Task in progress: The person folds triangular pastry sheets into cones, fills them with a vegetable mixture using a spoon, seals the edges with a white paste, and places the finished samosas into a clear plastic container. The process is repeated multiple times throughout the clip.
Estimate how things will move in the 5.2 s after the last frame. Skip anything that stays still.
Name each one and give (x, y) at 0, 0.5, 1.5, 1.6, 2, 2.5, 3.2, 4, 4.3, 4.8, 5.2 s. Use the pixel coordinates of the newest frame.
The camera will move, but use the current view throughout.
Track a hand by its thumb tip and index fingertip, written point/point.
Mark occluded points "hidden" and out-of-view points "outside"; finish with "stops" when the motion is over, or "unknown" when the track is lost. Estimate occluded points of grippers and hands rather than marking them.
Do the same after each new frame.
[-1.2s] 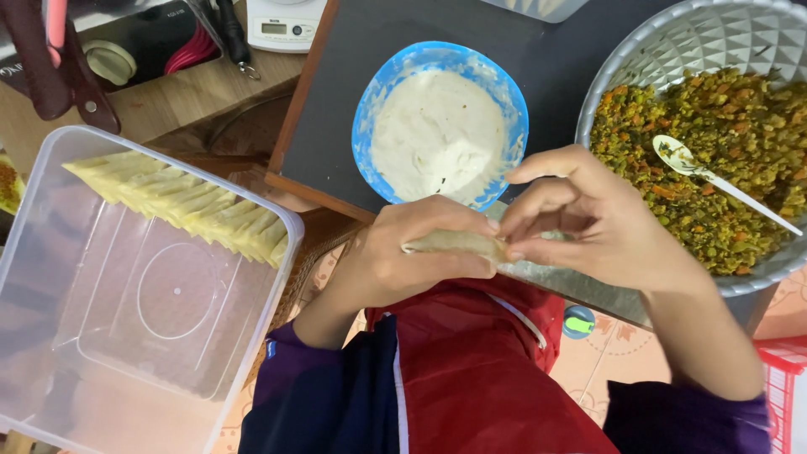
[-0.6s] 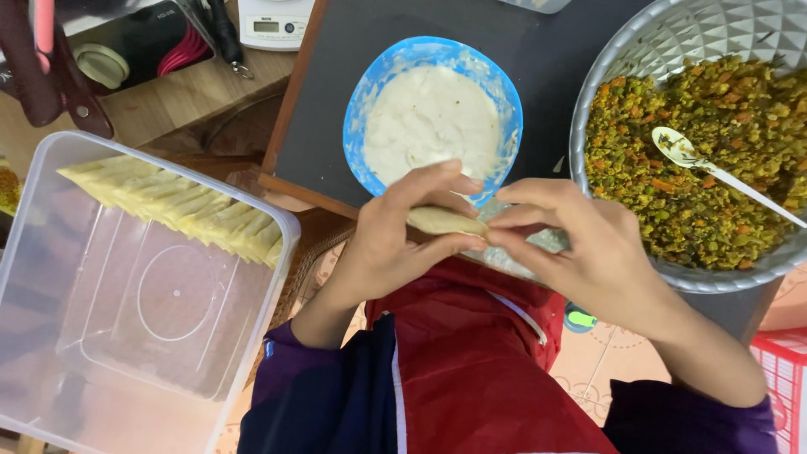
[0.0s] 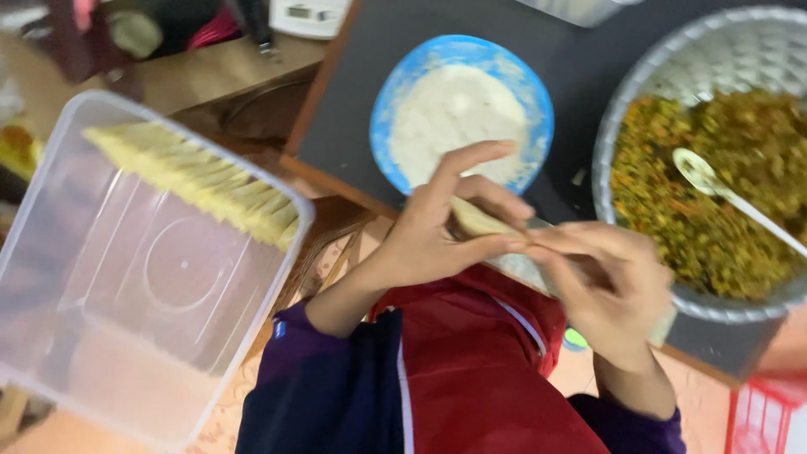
folded triangular samosa: (484, 223) (247, 222) (89, 191) (90, 192) (83, 192) stops
thin pastry sheet: (527, 270) (527, 270) (527, 270) (527, 270) (527, 270) (527, 270) (545, 257) (597, 275) (609, 278) (652, 279) (581, 307)
left hand: (513, 246)/(504, 147) (278, 233)/(250, 185) (88, 186)/(66, 179) (82, 187)/(62, 184) (80, 194)/(55, 191) (349, 263)/(332, 263) (541, 275)/(537, 265) (600, 300)/(607, 281) (602, 290)/(610, 277) (578, 265)/(593, 253) (584, 333)/(600, 322)
right hand: (536, 256)/(578, 226) (524, 235)/(543, 202) (536, 236)/(548, 223) (537, 235)/(548, 223) (535, 236)/(547, 224) (616, 283)/(650, 276) (617, 308)/(637, 302) (612, 301)/(672, 293) (641, 282)/(697, 272) (611, 281)/(740, 263) (549, 308)/(612, 277)

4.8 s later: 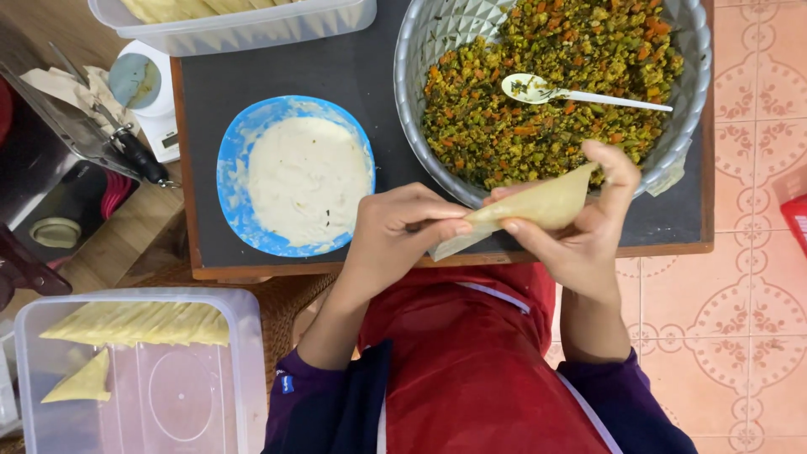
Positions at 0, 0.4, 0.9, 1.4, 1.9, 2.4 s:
thin pastry sheet: (530, 208) (488, 266) (499, 281) (475, 302) (389, 220) (374, 183)
large gray bowl of vegetable filling: (552, 82) (552, 82) (552, 82) (552, 82) (540, 92) (542, 111)
left hand: (463, 230)/(466, 214) (465, 300)/(466, 285) (453, 310)/(482, 276) (454, 340)/(457, 313) (431, 270)/(420, 230) (424, 210)/(398, 161)
right hand: (506, 226)/(585, 153) (493, 272)/(530, 214) (486, 290)/(533, 248) (478, 271)/(458, 246) (517, 212)/(523, 195) (612, 105)/(586, 72)

